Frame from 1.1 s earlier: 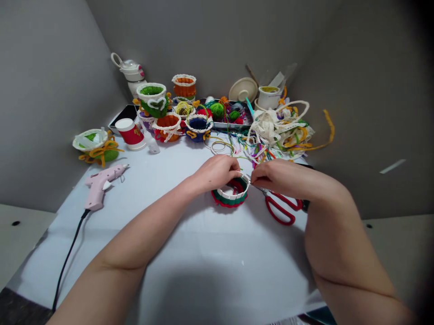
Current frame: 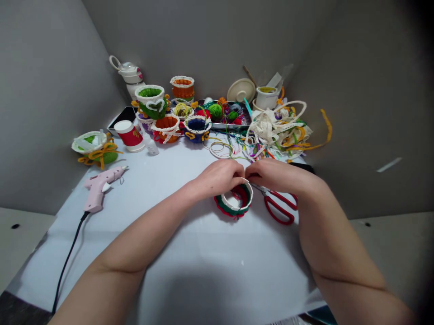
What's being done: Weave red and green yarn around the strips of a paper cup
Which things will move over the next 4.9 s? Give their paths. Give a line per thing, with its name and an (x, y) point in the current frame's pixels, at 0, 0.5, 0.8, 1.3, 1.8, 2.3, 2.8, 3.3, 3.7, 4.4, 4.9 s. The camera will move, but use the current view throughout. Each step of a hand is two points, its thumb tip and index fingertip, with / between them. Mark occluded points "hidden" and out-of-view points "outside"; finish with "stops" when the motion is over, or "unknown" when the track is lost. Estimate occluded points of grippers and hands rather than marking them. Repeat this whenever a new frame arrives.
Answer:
left hand: (245, 180)/(242, 183) (238, 176)/(237, 181) (242, 177)/(237, 180) (242, 177)/(237, 181) (231, 172)/(228, 175) (237, 181)/(243, 181) (241, 175)/(238, 179) (239, 175)/(236, 180) (240, 175)/(236, 179) (238, 180)/(245, 179) (245, 176)/(243, 178)
right hand: (252, 179)/(248, 186) (247, 177)/(247, 183) (255, 181)/(253, 188) (261, 181)/(256, 188) (251, 175)/(249, 183) (245, 177)/(244, 183) (253, 176)/(250, 182) (251, 180)/(250, 187) (258, 182)/(254, 188) (248, 179)/(248, 184) (260, 180)/(256, 186)

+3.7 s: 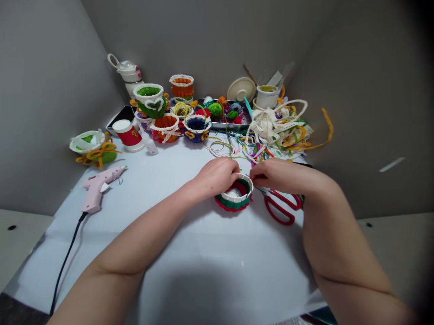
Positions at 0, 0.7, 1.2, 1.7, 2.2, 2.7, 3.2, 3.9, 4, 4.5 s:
left hand: (239, 175)/(236, 179) (238, 180)/(245, 179) (245, 176)/(243, 179) (241, 174)/(239, 177) (238, 172)/(235, 175) (229, 176)/(234, 175) (241, 173)/(238, 176) stops
right hand: (258, 182)/(254, 189) (248, 179)/(248, 184) (260, 180)/(256, 186) (254, 179)/(252, 186) (255, 177)/(255, 185) (246, 176)/(246, 182) (251, 178)/(249, 183) (248, 178)/(248, 188) (252, 178)/(251, 187) (258, 178)/(253, 184)

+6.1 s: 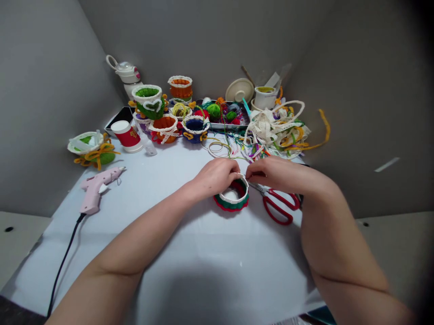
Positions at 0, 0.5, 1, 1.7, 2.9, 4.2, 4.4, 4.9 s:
left hand: (239, 175)/(238, 178) (234, 174)/(236, 179) (238, 174)/(236, 177) (231, 170)/(229, 174) (235, 172)/(236, 176) (234, 171)/(234, 164) (232, 160)/(231, 155) (225, 204)/(227, 182)
right hand: (253, 178)/(250, 184) (243, 177)/(243, 185) (257, 179)/(254, 186) (249, 175)/(248, 182) (240, 172)/(243, 178) (253, 176)/(244, 174) (251, 160)/(244, 162) (239, 185)/(228, 180)

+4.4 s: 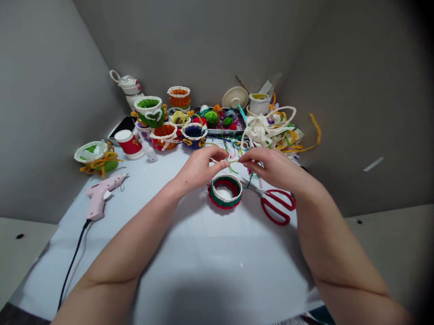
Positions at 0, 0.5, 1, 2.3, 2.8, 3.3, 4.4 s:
paper cup woven with red and green yarn: (225, 192) (226, 193) (224, 193) (225, 190) (228, 190) (232, 184) (229, 202)
left hand: (229, 164)/(228, 160) (224, 206)/(224, 185) (214, 197)/(226, 193) (226, 211)/(207, 173) (230, 204)/(219, 174) (221, 197)/(224, 172) (217, 173)/(234, 187)
right hand: (246, 164)/(240, 166) (236, 188)/(225, 183) (231, 201)/(221, 191) (237, 173)/(233, 165) (229, 170)/(229, 175) (240, 166)/(240, 172) (245, 186)/(241, 187)

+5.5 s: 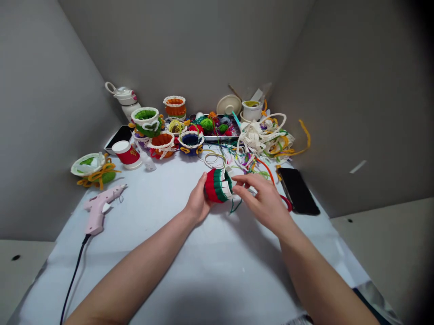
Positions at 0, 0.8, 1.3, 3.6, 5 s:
paper cup woven with red and green yarn: (220, 186) (223, 184) (223, 184) (224, 186) (234, 210)
left hand: (207, 173)/(221, 173) (207, 175)/(223, 172) (208, 176)/(224, 174) (205, 172)/(223, 172) (225, 180)/(238, 194)
right hand: (234, 186)/(233, 182) (229, 188)/(230, 171) (228, 194)/(231, 167) (244, 187)/(240, 188) (251, 197)/(246, 194)

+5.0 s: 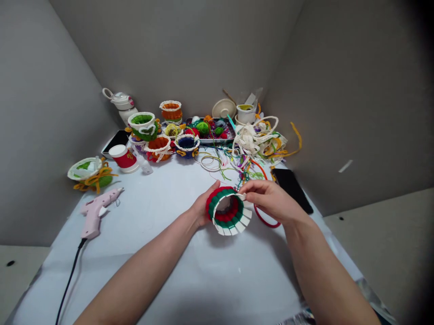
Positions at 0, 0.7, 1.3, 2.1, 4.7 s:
paper cup woven with red and green yarn: (228, 210) (229, 220) (228, 212) (217, 186) (217, 198)
left hand: (220, 181)/(232, 195) (229, 189)/(233, 202) (226, 184)/(229, 196) (200, 175)/(214, 176) unknown
right hand: (242, 197)/(239, 194) (244, 227)/(234, 210) (232, 219)/(228, 213) (221, 197)/(223, 185) (202, 218)/(217, 169)

